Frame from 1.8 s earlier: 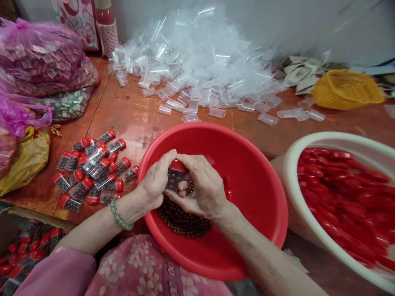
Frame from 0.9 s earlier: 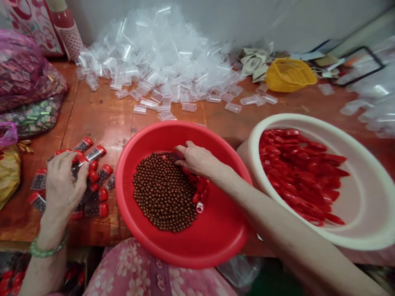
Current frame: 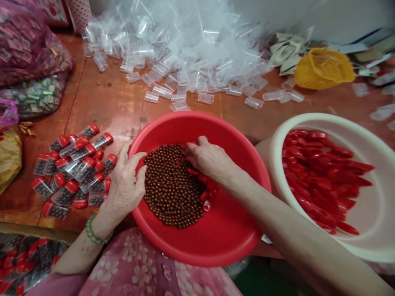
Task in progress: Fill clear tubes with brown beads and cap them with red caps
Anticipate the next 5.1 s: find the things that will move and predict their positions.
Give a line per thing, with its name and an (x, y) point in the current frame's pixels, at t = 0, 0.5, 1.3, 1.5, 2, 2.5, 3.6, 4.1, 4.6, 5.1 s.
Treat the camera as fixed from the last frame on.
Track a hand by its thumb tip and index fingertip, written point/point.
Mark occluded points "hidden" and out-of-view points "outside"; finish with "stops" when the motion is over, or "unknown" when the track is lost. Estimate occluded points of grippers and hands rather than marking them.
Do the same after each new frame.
clear plastic tube: hidden hidden (178, 197) (173, 186) (175, 188) (174, 188) (177, 183) (177, 186) (168, 184) (165, 182)
red cap: hidden hidden hidden hidden hidden hidden (180, 172) (218, 177) (192, 186) (182, 183)
left hand: (142, 167)/(146, 155) (142, 167)/(148, 157) (176, 201)/(178, 190) (174, 191)/(180, 188) (181, 194)/(185, 186) (177, 193)/(182, 190) (187, 192)/(188, 184) (194, 185)/(179, 180) (191, 188)/(179, 177) (183, 188)/(178, 178)
right hand: (187, 156)/(188, 151) (158, 195)/(156, 187) (177, 191)/(155, 186) (179, 179)/(166, 182) (192, 204)/(183, 188) (181, 199)/(198, 197) (185, 172)/(185, 175) (204, 186)/(223, 170) (197, 191)/(190, 176) (187, 192)/(177, 175)

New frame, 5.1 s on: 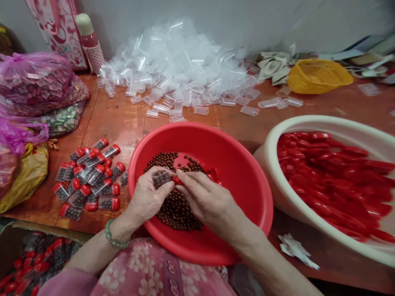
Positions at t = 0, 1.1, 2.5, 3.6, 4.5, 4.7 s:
clear plastic tube: (162, 178) (170, 189) (173, 188) (190, 212) (75, 178) (80, 175)
red cap: (177, 179) (174, 179) (176, 180) (191, 198) (78, 174) (86, 174)
left hand: (177, 183)/(174, 176) (188, 195)/(181, 199) (194, 195)/(183, 201) (183, 176)/(200, 205) (86, 174)/(83, 169) (94, 173)/(89, 158)
right hand: (182, 188)/(172, 172) (177, 185)/(171, 176) (171, 197)/(170, 175) (182, 217)/(184, 189) (213, 176)/(213, 177) (209, 181)/(210, 179)

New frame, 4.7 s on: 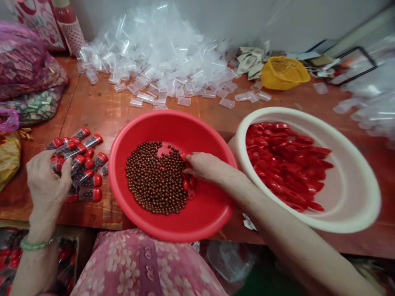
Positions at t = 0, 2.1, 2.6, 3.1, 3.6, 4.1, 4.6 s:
bunch of clear plastic tubes: hidden (163, 96) (187, 82) (167, 148) (168, 150) (169, 146) (169, 146)
clear plastic tube: hidden hidden hidden hidden hidden (146, 154) (153, 166)
right hand: (187, 169)/(187, 167) (160, 102)/(161, 90) (180, 90)/(185, 72) (167, 146)/(163, 136) (179, 146)/(174, 142) (151, 184)/(153, 173) (146, 172)/(150, 181)

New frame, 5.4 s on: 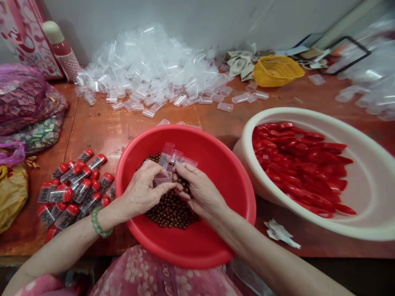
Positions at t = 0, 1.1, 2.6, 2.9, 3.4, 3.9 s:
clear plastic tube: (163, 178) (168, 187) (156, 178) (155, 181) (155, 182) (146, 178)
red cap: hidden hidden (185, 162) (182, 161) (182, 168) (163, 180)
handful of brown beads: (182, 183) (182, 174) (156, 178) (155, 181) (155, 182) (146, 178)
left hand: (174, 185)/(169, 183) (178, 199)/(179, 193) (171, 193)/(170, 180) (167, 199)/(169, 180) (175, 188)/(168, 181) (168, 178)/(165, 173)
right hand: (174, 163)/(177, 173) (186, 153)/(185, 160) (182, 166)/(176, 157) (184, 162)/(175, 156) (184, 164)/(173, 162) (169, 178)/(171, 177)

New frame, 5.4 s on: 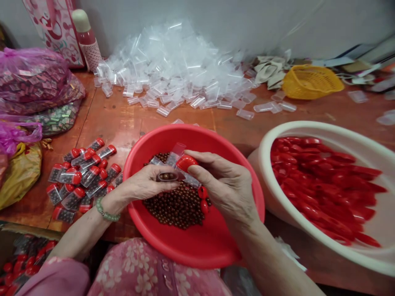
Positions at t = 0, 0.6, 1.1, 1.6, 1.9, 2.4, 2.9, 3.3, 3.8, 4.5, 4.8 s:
clear plastic tube: (167, 177) (163, 176) (163, 181) (162, 174) (165, 176) (169, 182) (167, 180) (171, 185) (201, 157) (167, 182) (180, 186)
red cap: (187, 163) (167, 170) (166, 174) (165, 167) (169, 169) (173, 170) (169, 168) (172, 173) (214, 147) (170, 168) (185, 168)
handful of brown beads: (167, 177) (163, 177) (163, 181) (162, 175) (165, 176) (169, 182) (167, 180) (171, 185) (201, 157) (167, 183) (180, 186)
left hand: (186, 187)/(186, 189) (185, 187)/(171, 192) (179, 192)/(170, 198) (181, 186)/(175, 196) (184, 183)/(180, 195) (172, 155)/(181, 191) (165, 156)/(171, 169) (168, 161)/(174, 175) (146, 147)/(170, 162) (151, 158)/(180, 171) (154, 159)/(187, 171)
right hand: (186, 167)/(183, 155) (171, 174)/(162, 166) (170, 177)/(163, 175) (158, 202)/(163, 163) (158, 193)/(166, 161) (159, 185)/(166, 160) (158, 186)/(163, 161) (163, 191)/(164, 164) (181, 168)/(203, 139) (161, 191)/(168, 163) (167, 193)/(188, 165)

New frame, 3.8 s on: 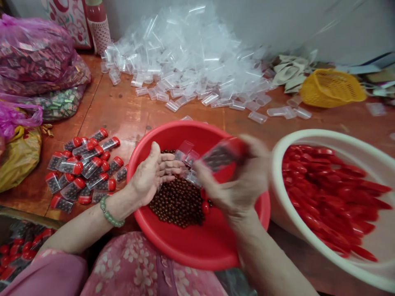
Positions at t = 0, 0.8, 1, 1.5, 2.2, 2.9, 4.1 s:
clear plastic tube: (217, 158) (175, 181) (192, 187) (176, 187) (166, 202) (57, 170) hidden
red cap: (235, 148) (180, 166) (201, 168) (179, 171) (166, 190) (59, 161) hidden
handful of brown beads: (217, 158) (175, 182) (192, 187) (176, 187) (166, 202) hidden hidden
left hand: (154, 142)/(178, 159) (160, 153)/(191, 170) (165, 155)/(199, 171) (166, 155)/(200, 165) (160, 175)/(168, 193) (61, 161)/(61, 153) (157, 191)/(161, 188)
right hand: (191, 167)/(224, 138) (167, 190)/(179, 161) (175, 192)/(208, 166) (166, 194)/(179, 167) (158, 205)/(157, 183) (177, 182)/(172, 175) (167, 194)/(166, 199)

